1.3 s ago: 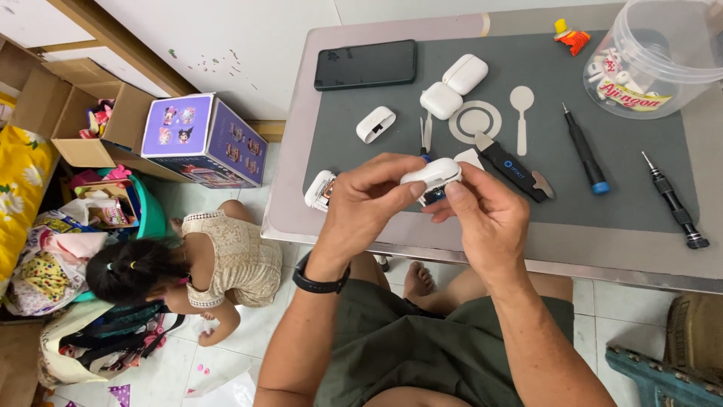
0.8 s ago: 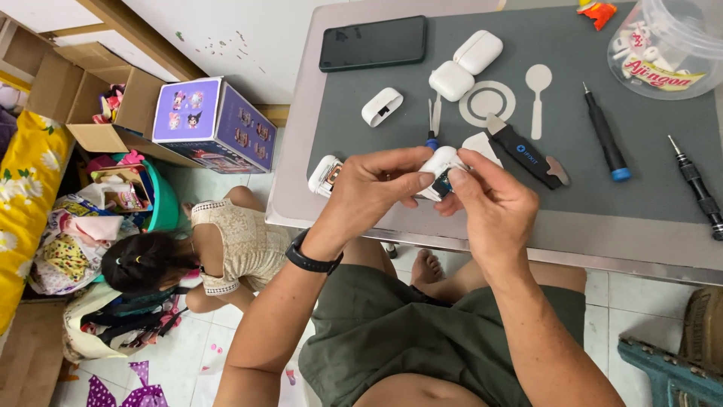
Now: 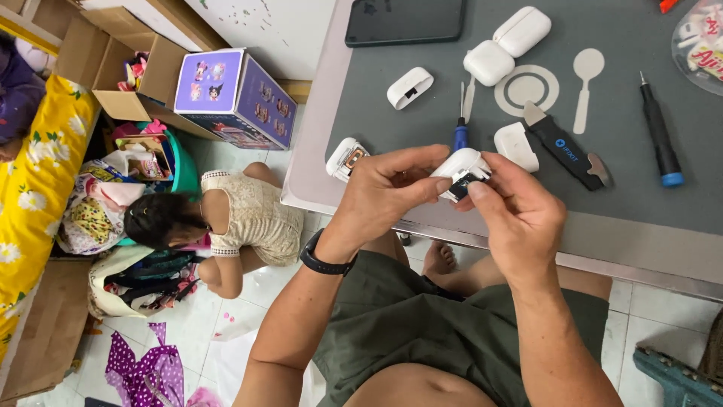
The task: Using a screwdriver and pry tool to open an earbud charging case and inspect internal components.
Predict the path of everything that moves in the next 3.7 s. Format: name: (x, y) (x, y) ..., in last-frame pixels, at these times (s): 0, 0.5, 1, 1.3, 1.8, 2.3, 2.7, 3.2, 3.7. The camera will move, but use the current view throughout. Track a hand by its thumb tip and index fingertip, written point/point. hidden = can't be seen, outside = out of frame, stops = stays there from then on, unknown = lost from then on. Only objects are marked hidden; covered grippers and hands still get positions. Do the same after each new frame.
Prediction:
white earbud charging case with exposed internals: (461, 174) (457, 172) (455, 174) (451, 175) (446, 170) (446, 175) (448, 173) (450, 175) (452, 180)
left hand: (450, 185)/(447, 149) (449, 185)/(444, 142) (446, 187)/(445, 145) (442, 190)/(448, 150) (444, 189)/(444, 158) (439, 195)/(444, 174) (439, 192)/(432, 179) (437, 195)/(430, 186) (445, 194)/(431, 192)
right hand: (477, 187)/(484, 156) (476, 188)/(484, 160) (469, 189)/(479, 164) (468, 192)/(480, 165) (464, 183)/(461, 170) (467, 187)/(465, 173) (465, 189)/(481, 156) (466, 192)/(485, 154) (469, 195)/(495, 158)

